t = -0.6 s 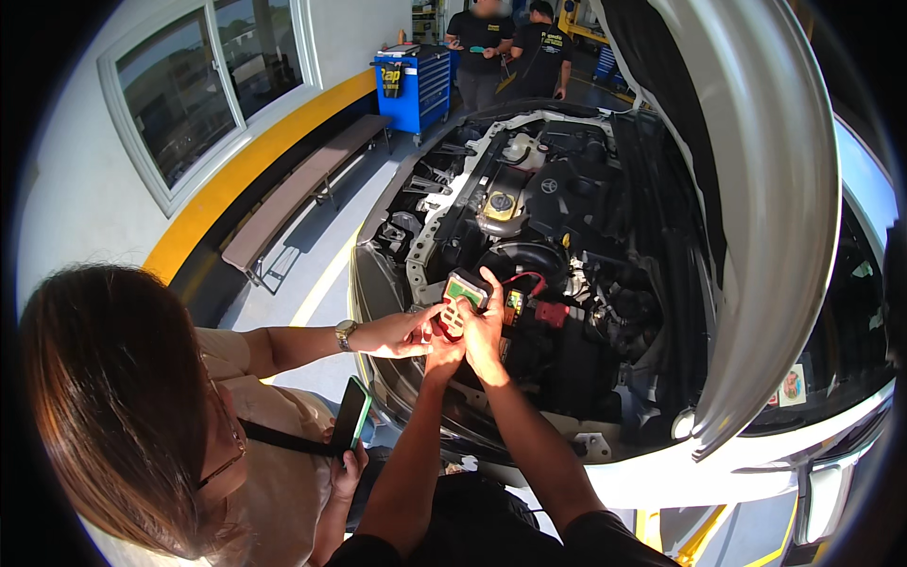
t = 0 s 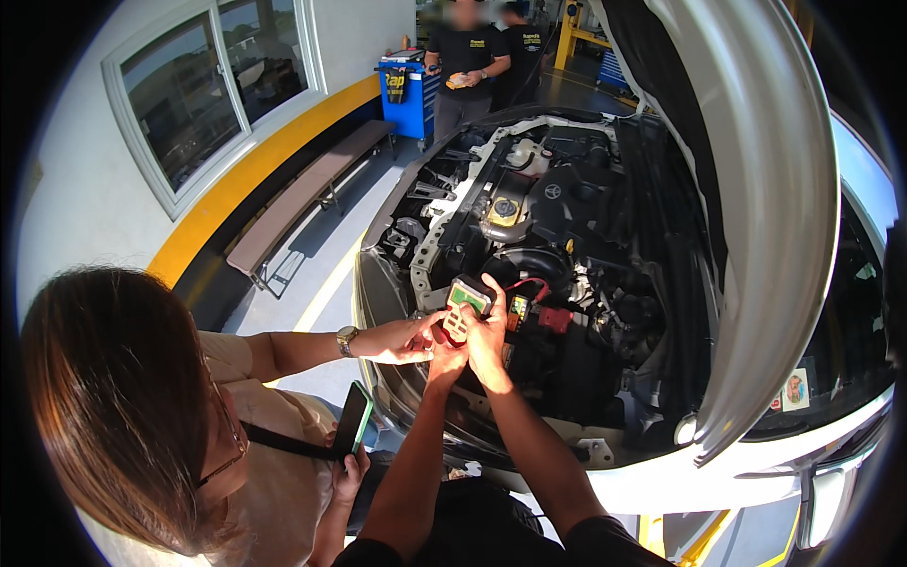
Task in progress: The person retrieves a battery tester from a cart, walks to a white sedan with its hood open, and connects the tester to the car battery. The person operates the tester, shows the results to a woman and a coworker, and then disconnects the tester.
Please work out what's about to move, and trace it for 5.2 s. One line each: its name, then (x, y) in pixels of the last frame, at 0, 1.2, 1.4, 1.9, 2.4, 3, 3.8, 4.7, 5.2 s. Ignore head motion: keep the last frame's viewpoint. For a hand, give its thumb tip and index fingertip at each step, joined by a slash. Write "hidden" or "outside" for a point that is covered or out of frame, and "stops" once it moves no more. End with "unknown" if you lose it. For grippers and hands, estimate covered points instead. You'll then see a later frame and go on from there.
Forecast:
right hand: (460, 305)/(484, 275) (462, 303)/(478, 284) (461, 303)/(477, 285) (461, 304)/(474, 289) (461, 304)/(473, 291) (462, 299)/(471, 293) (521, 297)/(530, 281) (549, 310)/(552, 295) (534, 386)/(528, 364)

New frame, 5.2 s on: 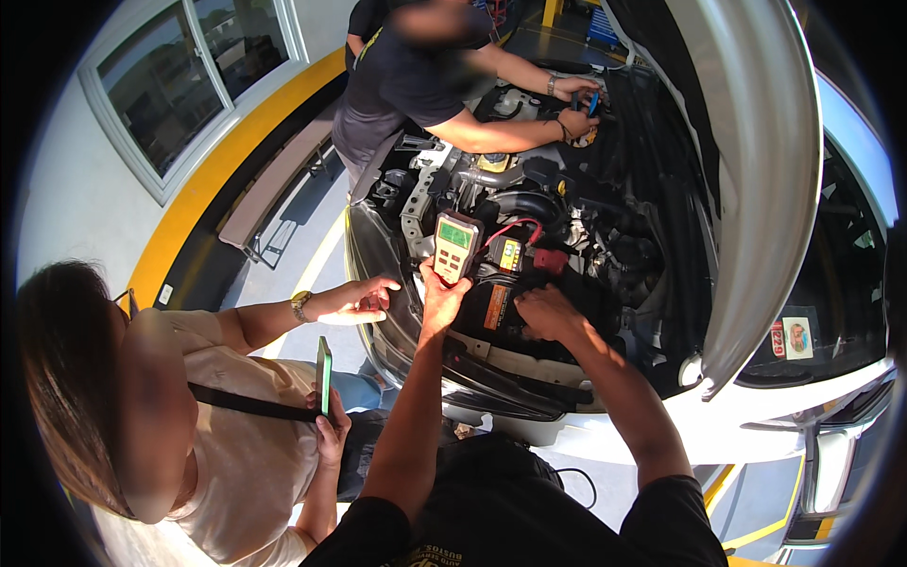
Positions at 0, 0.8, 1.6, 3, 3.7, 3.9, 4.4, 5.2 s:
red handheld battery tester with clamp leads: (453, 248) (454, 247) (460, 249) (429, 254) (448, 233) (439, 235) (185, 415) (264, 420)
left hand: (467, 279)/(442, 255) (466, 278)/(443, 255) (469, 281)/(444, 255) (456, 274)/(425, 252) (472, 259)/(440, 226) (445, 277)/(416, 215) (221, 450)/(189, 386) (280, 452)/(238, 393)
right hand: (530, 330)/(523, 308) (529, 326)/(526, 322) (524, 334)/(524, 319) (532, 236)/(549, 244) (527, 210)/(548, 219) (473, 235)/(493, 215) (221, 404)/(223, 385) (236, 373)/(234, 348)

